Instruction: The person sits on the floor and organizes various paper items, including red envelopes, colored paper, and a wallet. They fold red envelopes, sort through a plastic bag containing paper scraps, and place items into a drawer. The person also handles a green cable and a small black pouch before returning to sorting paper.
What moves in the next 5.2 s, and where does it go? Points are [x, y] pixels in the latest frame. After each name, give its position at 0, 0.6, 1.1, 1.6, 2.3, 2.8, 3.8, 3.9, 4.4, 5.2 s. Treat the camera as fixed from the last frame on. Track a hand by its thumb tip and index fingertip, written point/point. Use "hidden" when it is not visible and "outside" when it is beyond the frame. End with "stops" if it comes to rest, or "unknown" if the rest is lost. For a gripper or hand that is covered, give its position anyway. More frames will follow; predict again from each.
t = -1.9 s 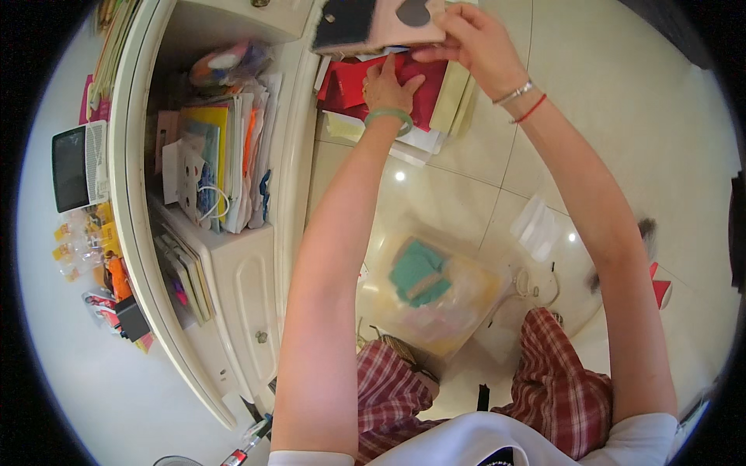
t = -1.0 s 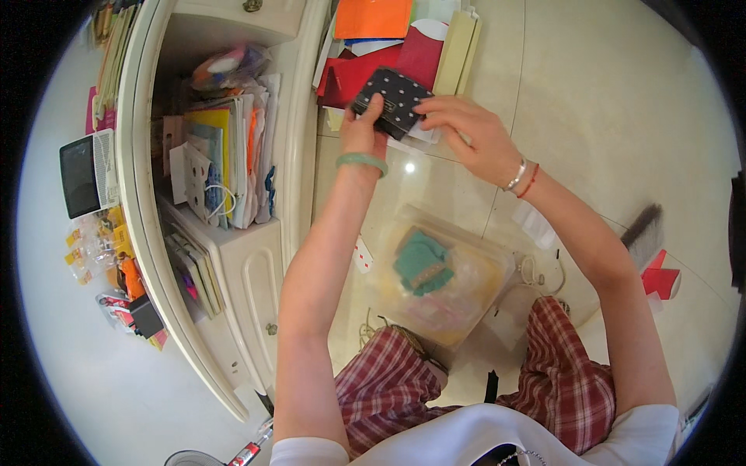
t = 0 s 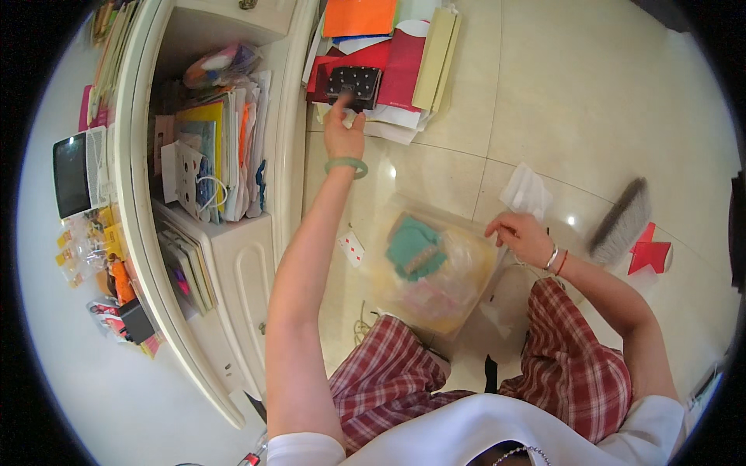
black and pink wallet: [353, 86] [366, 84] [439, 155] [470, 149] [432, 179] [482, 166] [486, 158] [488, 154] [498, 172] [483, 205]
left hand: [363, 116]/[343, 93] [334, 75]/[341, 65] [409, 110]/[428, 98] [509, 239]/[462, 111] [475, 170]/[402, 67] [510, 221]/[439, 119] [485, 195]/[423, 123] [484, 205]/[423, 115] [460, 227]/[475, 154] [488, 246]/[473, 166]
right hand: [499, 228]/[490, 232] [502, 204]/[491, 207] [472, 186]/[453, 106] [514, 194]/[489, 155] [529, 226]/[535, 156] [504, 230]/[496, 160] [549, 161]/[530, 122] [561, 164]/[544, 115] [548, 272]/[542, 275] [556, 270]/[560, 266]

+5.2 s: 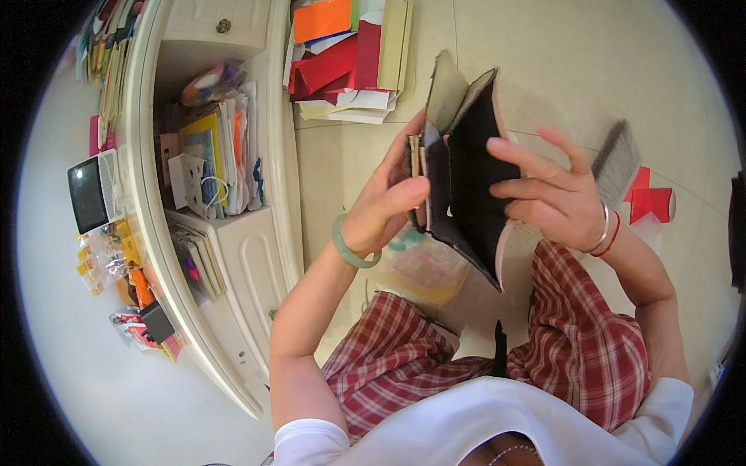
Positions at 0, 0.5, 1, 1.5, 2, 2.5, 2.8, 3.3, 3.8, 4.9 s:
black and pink wallet: [460, 169] [476, 159] [460, 162] [464, 166] [473, 183] [342, 62] stops
plastic bag stuffed with yellow and teal items: [425, 266] [425, 266] [425, 266] [425, 266] [425, 266] [425, 266] [425, 239] [437, 240] [444, 246] [444, 246]
short beige cord with dark tips: [543, 218] [543, 218] [543, 218] [543, 218] [543, 218] [543, 218] [543, 218] [543, 218] [520, 219] [501, 271]
left hand: [429, 184]/[426, 126] [467, 212]/[425, 105] [421, 175]/[412, 117] [424, 168]/[430, 126] [432, 171]/[449, 150] [343, 114]/[338, 114] [381, 201]/[358, 189] [385, 191]/[372, 169] [478, 243]/[485, 224] [485, 289]/[485, 287]
right hand: [523, 210]/[525, 204] [504, 182]/[460, 172] [511, 164]/[476, 135] [505, 185]/[467, 182] [506, 159]/[496, 134] [512, 221]/[507, 221] [513, 250]/[513, 251] [552, 216]/[555, 208] [519, 238]/[520, 228] [534, 211]/[536, 212]

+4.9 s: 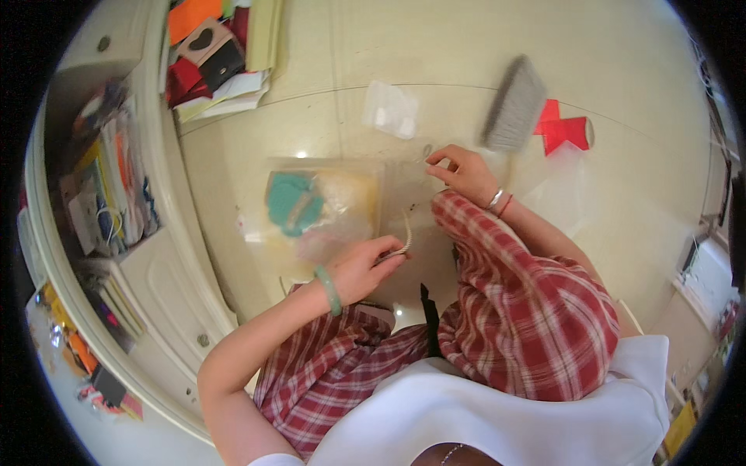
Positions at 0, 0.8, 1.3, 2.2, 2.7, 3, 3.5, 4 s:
dark red envelope: [567, 134] [557, 150] [461, 208] [372, 167] [346, 174] [357, 164] [182, 101] [197, 56]
short beige cord with dark tips: [407, 235] [388, 266] [383, 286] stops
left hand: [399, 259]/[400, 256] [351, 292]/[349, 287] [402, 203]/[407, 152] [392, 250]/[384, 164] [373, 231]/[368, 136] [375, 204]/[372, 139] [193, 89]/[208, 82] [240, 98]/[244, 95]
right hand: [437, 164]/[440, 164] [569, 137]/[569, 128] [482, 176]/[478, 165] [412, 185]/[407, 162] [430, 188]/[410, 186] [460, 139]/[437, 114] [427, 177]/[415, 168] [518, 152]/[511, 145]

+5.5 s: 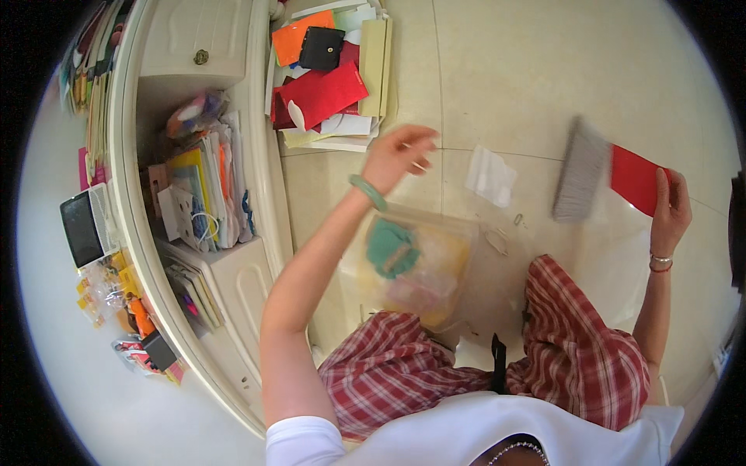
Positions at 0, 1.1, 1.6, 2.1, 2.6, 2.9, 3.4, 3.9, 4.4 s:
bright red envelope with gold lettering: [636, 179] [426, 216] [443, 224] [438, 204] [440, 219] [444, 220] [434, 214] [424, 190] [418, 215]
left hand: [424, 139]/[430, 133] [439, 194]/[459, 177] [464, 276]/[478, 211] [459, 262]/[458, 178] [454, 258]/[464, 186] [463, 265]/[465, 185] [441, 250]/[442, 185] [417, 206]/[415, 156] [436, 225]/[421, 166]
right hand: [661, 178]/[661, 169] [466, 198]/[470, 164] [466, 189]/[466, 176] [456, 227]/[442, 199] [459, 233]/[442, 213] [469, 233]/[459, 221] [468, 238]/[467, 227] [462, 191]/[449, 194] [500, 204]/[483, 185]

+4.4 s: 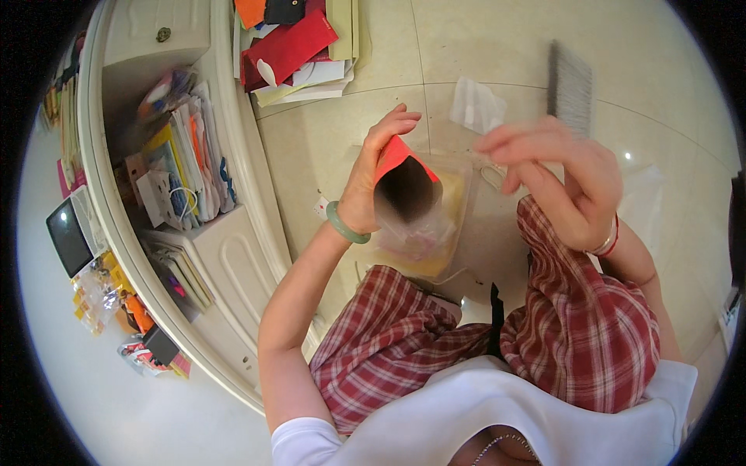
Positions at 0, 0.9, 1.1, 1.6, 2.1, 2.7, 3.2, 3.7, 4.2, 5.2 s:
bright red envelope with gold lettering: [406, 184] [284, 60] stops
plastic bag stuffed with yellow and teal items: [414, 233] [414, 233] [414, 233] [414, 233] [414, 233] [414, 233] [414, 233] [417, 224] [396, 172] [255, 200]
empty frosted plastic bag: [635, 198] [635, 198] [635, 198] [660, 207] [600, 123] [409, 111] [258, 161] [275, 187] [291, 254] [313, 301]
left hand: [429, 191]/[407, 120] [303, 79]/[319, 81] [379, 138]/[386, 133] [428, 166]/[434, 162] [444, 174]/[440, 149] [317, 117]/[350, 106] [227, 223]/[227, 216] [238, 268]/[233, 258] [282, 305]/[279, 297] [321, 291]/[322, 284]
right hand: [513, 181]/[493, 158] [564, 233]/[563, 225] [613, 240]/[620, 221] [679, 165]/[678, 159] [646, 69]/[643, 64] [493, 48]/[487, 48] [420, 136]/[418, 111] [415, 200]/[416, 167] [486, 105]/[462, 68] [365, 94]/[341, 73]

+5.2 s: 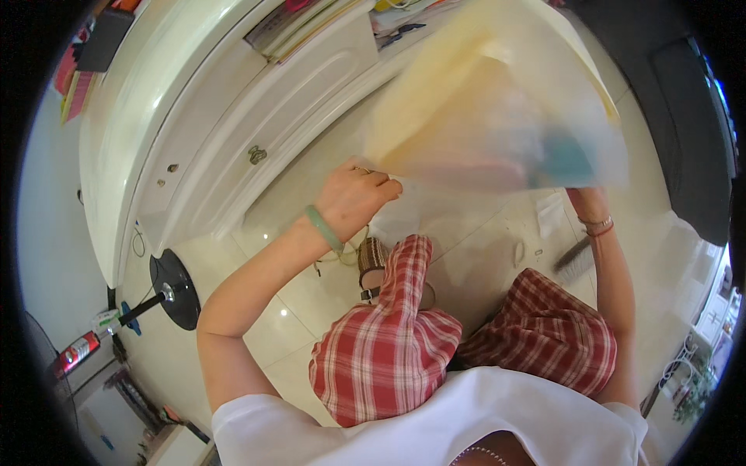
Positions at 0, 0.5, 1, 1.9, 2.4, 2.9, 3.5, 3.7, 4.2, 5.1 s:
plastic bag stuffed with yellow and teal items: [495, 111] [504, 148] [517, 214] [432, 243] [469, 246] [488, 249] [476, 284] [479, 276] [428, 266] [410, 270]
left hand: [380, 202]/[391, 198] [373, 214]/[369, 202] [380, 222]/[380, 210] [374, 240]/[366, 222] [382, 245]/[384, 218] [395, 231]/[390, 208] [394, 238]/[389, 218] [391, 241]/[392, 209] [370, 239]/[379, 210] [383, 239]/[391, 222]
right hand: [571, 166]/[567, 144] [583, 214]/[587, 190] [649, 306]/[632, 139] [466, 257]/[450, 218] [430, 262]/[428, 230] [414, 222]/[419, 213] [412, 250]/[420, 246] [421, 269]/[422, 248] [460, 309]/[448, 248] [475, 285]/[442, 261]

